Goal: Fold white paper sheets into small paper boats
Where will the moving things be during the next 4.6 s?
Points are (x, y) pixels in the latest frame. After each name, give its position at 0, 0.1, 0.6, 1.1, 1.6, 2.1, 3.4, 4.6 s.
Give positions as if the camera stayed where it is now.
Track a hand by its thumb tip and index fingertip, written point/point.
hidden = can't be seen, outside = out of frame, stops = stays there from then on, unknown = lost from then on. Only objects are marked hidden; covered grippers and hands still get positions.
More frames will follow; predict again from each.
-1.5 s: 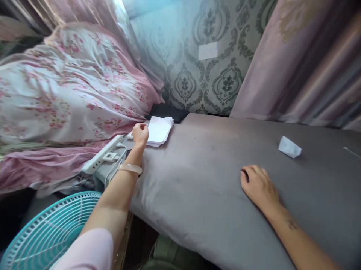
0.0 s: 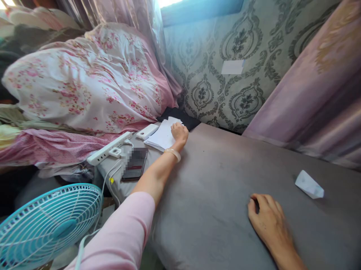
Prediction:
white paper sheet: (174, 124) (182, 123) (238, 189) (233, 203) (234, 186) (233, 187) (239, 174) (244, 194)
left hand: (182, 127)/(181, 126) (189, 130)/(190, 130) (223, 204)/(230, 209) (212, 200)/(219, 197) (217, 183)/(209, 188) (216, 187)/(231, 188) (229, 179)/(228, 177) (226, 194)/(231, 196)
right hand: (252, 201)/(250, 198) (252, 201)/(250, 198) (262, 209)/(264, 189) (259, 224)/(246, 216) (252, 201)/(252, 210) (249, 200)/(246, 189) (270, 197)/(263, 191) (274, 225)/(255, 202)

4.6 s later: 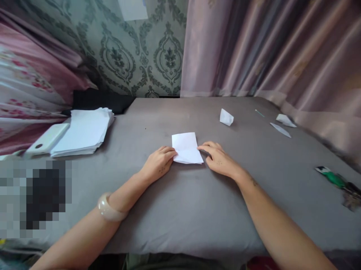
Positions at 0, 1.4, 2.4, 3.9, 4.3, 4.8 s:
white paper sheet: (187, 149) (183, 144) (181, 146) (176, 144) stops
left hand: (172, 157)/(178, 156) (174, 152)/(176, 151) (174, 156)/(178, 152) (173, 152)/(170, 157) (172, 153)/(169, 142) (175, 158)/(168, 150)
right hand: (210, 157)/(196, 149) (197, 151)/(190, 145) (195, 146)/(188, 149) (189, 148)/(192, 152) (189, 149)/(197, 145) (185, 155)/(185, 157)

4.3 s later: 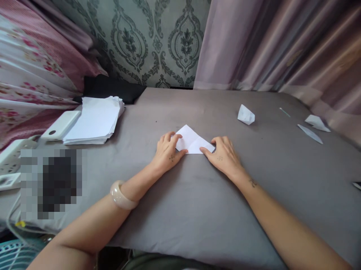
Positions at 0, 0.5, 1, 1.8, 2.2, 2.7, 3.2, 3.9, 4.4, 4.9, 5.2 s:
left hand: (185, 150)/(181, 138) (187, 156)/(180, 147) (174, 158)/(180, 157) (179, 156)/(187, 154) (183, 159)/(185, 159) (182, 149)/(182, 145) (181, 148)/(181, 143) (181, 152)/(182, 151) (182, 154)/(183, 156) (190, 152)/(189, 153) (191, 148)/(190, 149)
right hand: (204, 148)/(211, 144) (200, 154)/(198, 156) (195, 149)/(196, 145) (199, 154)/(189, 149) (197, 157)/(189, 154) (196, 155)/(193, 157) (195, 152)/(196, 157) (193, 156)/(186, 152) (191, 157)/(191, 158) (198, 147)/(195, 138) (198, 147)/(199, 138)

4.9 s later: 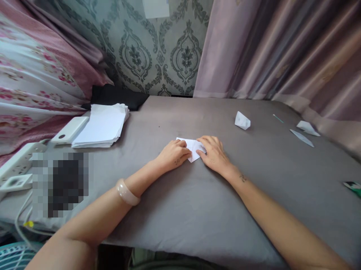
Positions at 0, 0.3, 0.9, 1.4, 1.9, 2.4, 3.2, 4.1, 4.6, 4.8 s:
white paper sheet: (192, 149) (195, 150) (193, 149) (193, 150) (193, 150) (193, 150) (198, 139) (194, 145) stops
left hand: (192, 154)/(191, 156) (192, 151)/(191, 152) (190, 150)/(189, 136) (190, 151)/(188, 146) (189, 146)/(184, 151) (188, 148)/(184, 142) (190, 137)/(188, 137) (184, 146)/(178, 149) (185, 149)/(191, 147) (192, 153)/(193, 150)
right hand: (199, 149)/(196, 141) (198, 149)/(200, 142) (200, 150)/(200, 144) (199, 151)/(196, 149) (202, 146)/(199, 144) (204, 149)/(205, 146) (211, 142)/(208, 143) (205, 148)/(209, 152) (208, 150)/(205, 148) (212, 152)/(201, 150)

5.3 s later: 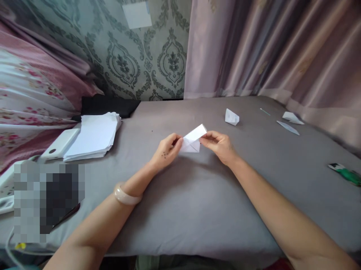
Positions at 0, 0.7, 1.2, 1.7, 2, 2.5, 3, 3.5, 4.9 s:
white paper sheet: (192, 140) (202, 142) (200, 149) (194, 145) (195, 146) (197, 150) (206, 151) (204, 155) (198, 161)
left hand: (183, 140)/(183, 144) (201, 155)/(198, 157) (188, 140)/(188, 135) (187, 137)/(190, 137) (192, 137)/(195, 135) (195, 136)/(198, 134) (202, 137)/(205, 136) (202, 137)/(204, 135) (195, 136)/(195, 138)
right hand: (199, 140)/(200, 138) (201, 138)/(202, 136) (197, 144)/(198, 143) (197, 143)/(194, 137) (199, 141)/(194, 130) (198, 137)/(195, 133) (203, 133)/(201, 134) (203, 133)/(202, 137) (198, 139)/(194, 135)

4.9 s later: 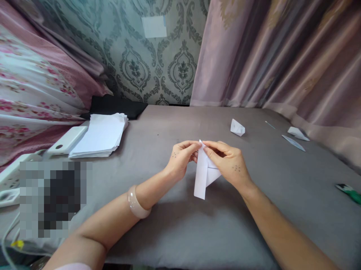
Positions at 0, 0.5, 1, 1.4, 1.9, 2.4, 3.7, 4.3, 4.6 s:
white paper sheet: (205, 170) (199, 172) (203, 173) (200, 172) (202, 171) (227, 171) (208, 156) stops
left hand: (203, 145)/(203, 147) (200, 144)/(200, 150) (203, 145)/(201, 152) (204, 145)/(202, 151) (202, 145)/(201, 149) (202, 154)/(210, 153) (206, 143)/(206, 144) (202, 140)/(205, 140) (204, 143)/(208, 138)
right hand: (206, 149)/(201, 143) (207, 156)/(196, 148) (209, 145)/(205, 152) (201, 149)/(201, 154) (202, 148)/(204, 152) (205, 154)/(210, 158) (202, 154)/(210, 146) (210, 149)/(203, 138) (209, 148)/(204, 138)

